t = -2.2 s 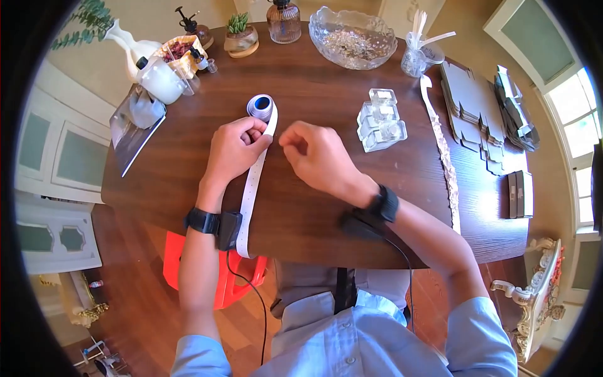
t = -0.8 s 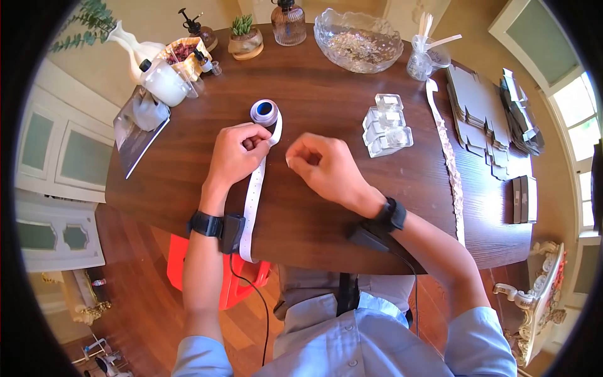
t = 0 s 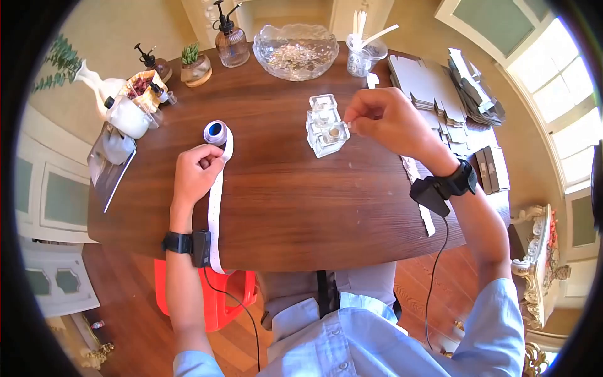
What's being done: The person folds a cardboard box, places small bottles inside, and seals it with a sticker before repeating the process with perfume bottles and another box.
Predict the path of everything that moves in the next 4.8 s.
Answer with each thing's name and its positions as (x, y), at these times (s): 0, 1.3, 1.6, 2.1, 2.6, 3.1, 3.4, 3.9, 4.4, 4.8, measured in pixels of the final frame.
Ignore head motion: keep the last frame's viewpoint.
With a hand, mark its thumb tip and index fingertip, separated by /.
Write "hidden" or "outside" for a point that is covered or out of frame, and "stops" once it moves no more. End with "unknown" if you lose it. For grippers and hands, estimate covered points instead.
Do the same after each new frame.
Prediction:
bunch of clear glass perfume bottles: (326, 126) (326, 126) (326, 126) (326, 126) (326, 126) (313, 115) (267, 89) (229, 73) (232, 78) (232, 78)
small white sticker: (347, 124) (332, 129) (335, 129) hidden hidden hidden hidden hidden hidden hidden
left hand: (221, 159)/(221, 157) (222, 158)/(221, 157) (221, 158)/(221, 157) (220, 171)/(216, 165) (318, 163)/(282, 94) (325, 140)/(308, 100) (285, 105)/(258, 83) (247, 82)/(222, 72) (249, 93)/(204, 74) (342, 137)/(346, 114)
right hand: (355, 123)/(350, 121) (347, 117)/(349, 118) (346, 121)/(352, 120) (371, 139)/(372, 140) (341, 167)/(344, 152) (332, 143)/(331, 131) (332, 145)/(327, 129) (334, 146)/(327, 133) (335, 146)/(327, 134) (393, 147)/(385, 144)

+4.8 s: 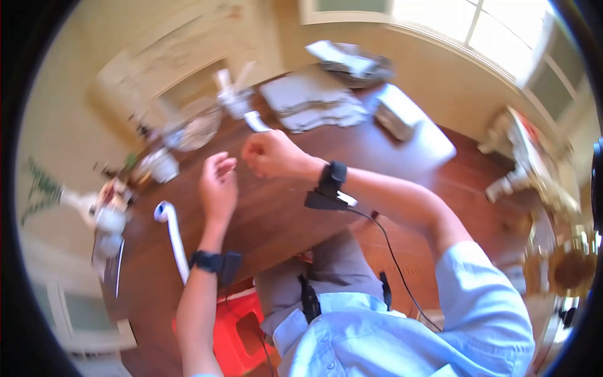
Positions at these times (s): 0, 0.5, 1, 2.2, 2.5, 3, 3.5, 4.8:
gray cardboard box: (394, 123) (396, 107) (302, 134) (234, 176) (235, 177) (235, 175) (232, 175) (227, 176)
left hand: (229, 169)/(225, 153) (271, 178)/(275, 165) (261, 155)/(248, 116) (201, 147)/(217, 150) (202, 148)/(217, 151) (203, 147)/(217, 151) (203, 147)/(220, 148) (202, 147)/(220, 147)
right hand: (255, 156)/(251, 157) (399, 121)/(414, 103) (316, 141)/(313, 130) (220, 160)/(212, 159) (221, 156)/(210, 154) (217, 157)/(215, 156) (286, 151)/(288, 154) (319, 161)/(321, 166)

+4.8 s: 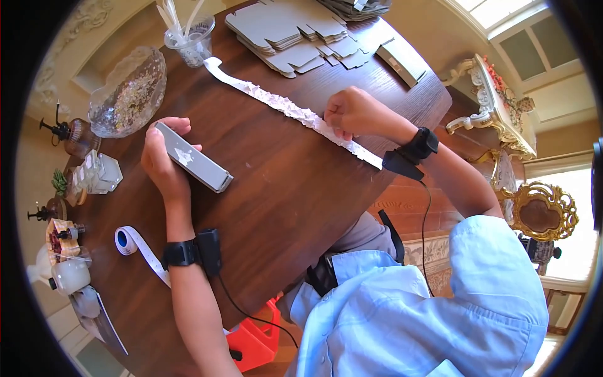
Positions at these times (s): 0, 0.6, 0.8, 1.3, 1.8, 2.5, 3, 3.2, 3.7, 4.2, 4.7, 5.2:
gray cardboard box: (194, 158) (193, 158) (197, 155) (195, 147) (203, 157) (221, 183) (214, 157) (217, 149) (217, 147) (216, 149) (217, 148) (211, 157)
small dark dropper bottle: hidden hidden hidden hidden hidden (205, 196) (205, 196) hidden hidden hidden (194, 178) (88, 255)
left hand: (150, 130)/(176, 119) (152, 131)/(177, 125) (155, 128)/(178, 124) (182, 151)/(184, 114) (188, 176)/(189, 125) (229, 214)/(169, 146) (211, 194)/(197, 182) (215, 177)/(197, 180) (214, 184)/(202, 182) (210, 182)/(198, 174) (197, 190)/(191, 177) (88, 252)/(80, 250)
right hand: (333, 119)/(335, 124) (205, 196)/(193, 138) (208, 186)/(199, 138) (209, 169)/(194, 131) (209, 175)/(198, 137) (215, 164)/(209, 141) (228, 119)/(232, 132) (228, 120)/(230, 130) (228, 119)/(234, 132) stops

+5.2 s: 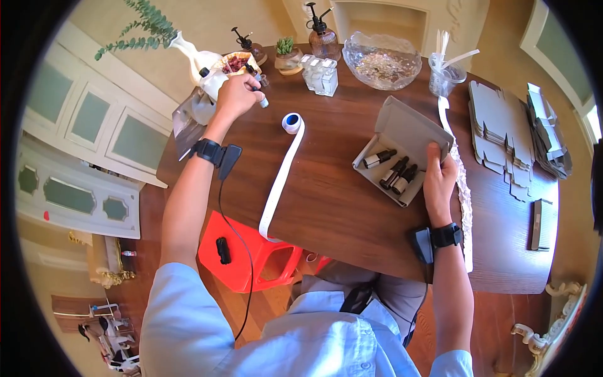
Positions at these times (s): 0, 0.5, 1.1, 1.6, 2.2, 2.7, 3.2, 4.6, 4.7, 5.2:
small dark dropper bottle: (379, 158) (379, 158) (379, 158) (388, 153) (244, 116) (250, 109) hidden hidden (251, 110) (251, 110)
small dark dropper bottle: (394, 172) (394, 172) (394, 172) (394, 172) (394, 172) (394, 172) (394, 172) (229, 131) (229, 130) (241, 119)
left hand: (261, 96)/(257, 88) (260, 105)/(254, 95) (383, 155)/(382, 145) (381, 159)/(381, 145) (247, 118)/(241, 108) (254, 113)/(247, 105) (317, 119)/(317, 111) (227, 125)/(224, 121) (227, 125)/(223, 121) (239, 116)/(233, 113)

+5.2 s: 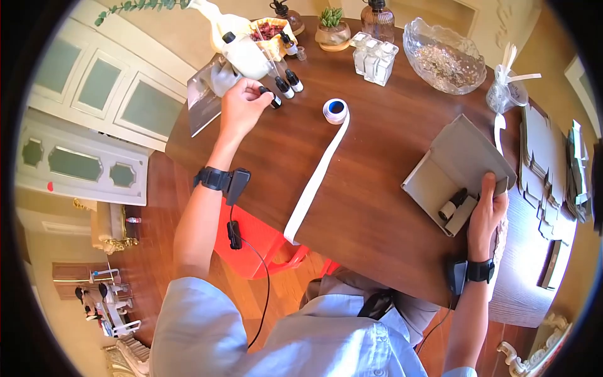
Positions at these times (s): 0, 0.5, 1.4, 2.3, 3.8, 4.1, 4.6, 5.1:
gray cardboard box: (457, 174) (458, 174) (468, 173) (457, 176) (453, 199) (451, 195) (451, 195) (452, 207)
small dark dropper bottle: (452, 205) (452, 205) (465, 195) (261, 102) stops
left hand: (269, 94)/(262, 89) (268, 95)/(256, 86) (457, 207)/(458, 186) (268, 108)/(255, 93) (433, 176)/(444, 154) (423, 179)/(431, 154) (429, 164)/(426, 156) (428, 193)/(432, 173)
right hand: (489, 172)/(481, 178) (489, 172)/(480, 185) (488, 174)/(478, 179) (489, 173)/(481, 189) (477, 187)/(476, 173) (478, 187)/(476, 173) (488, 181)/(491, 171) (479, 208)/(487, 192)

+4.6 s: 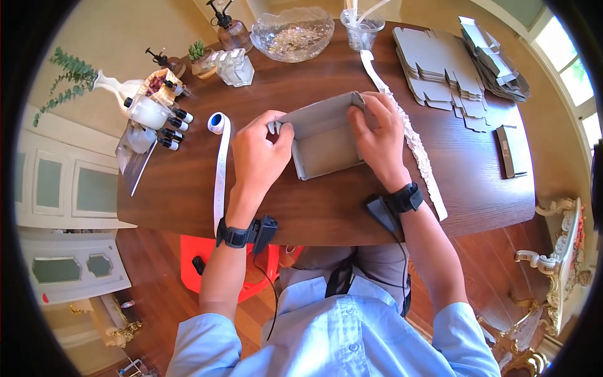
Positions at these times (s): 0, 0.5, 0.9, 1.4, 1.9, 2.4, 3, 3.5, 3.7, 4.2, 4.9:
gray cardboard box: (323, 137) (330, 147) (330, 158) (349, 156) (457, 151) (404, 154) (333, 123) (315, 121) (310, 120) (294, 113) (534, 180)
left hand: (286, 123)/(283, 118) (299, 146)/(296, 129) (310, 192)/(308, 156) (309, 166)/(320, 146) (454, 158)/(434, 87) (371, 208)/(360, 109) (266, 135)/(282, 148) (274, 125)/(268, 112) (267, 120)/(262, 115) (261, 117)/(260, 111) (502, 160)/(499, 152)
right hand: (356, 107)/(353, 97) (360, 134)/(360, 117) (353, 191)/(358, 144) (368, 183)/(377, 154) (460, 189)/(480, 161) (422, 146)/(412, 134) (352, 106)/(353, 104) (348, 113)/(348, 113) (351, 106)/(349, 116) (332, 114)/(339, 95) (551, 224)/(539, 219)

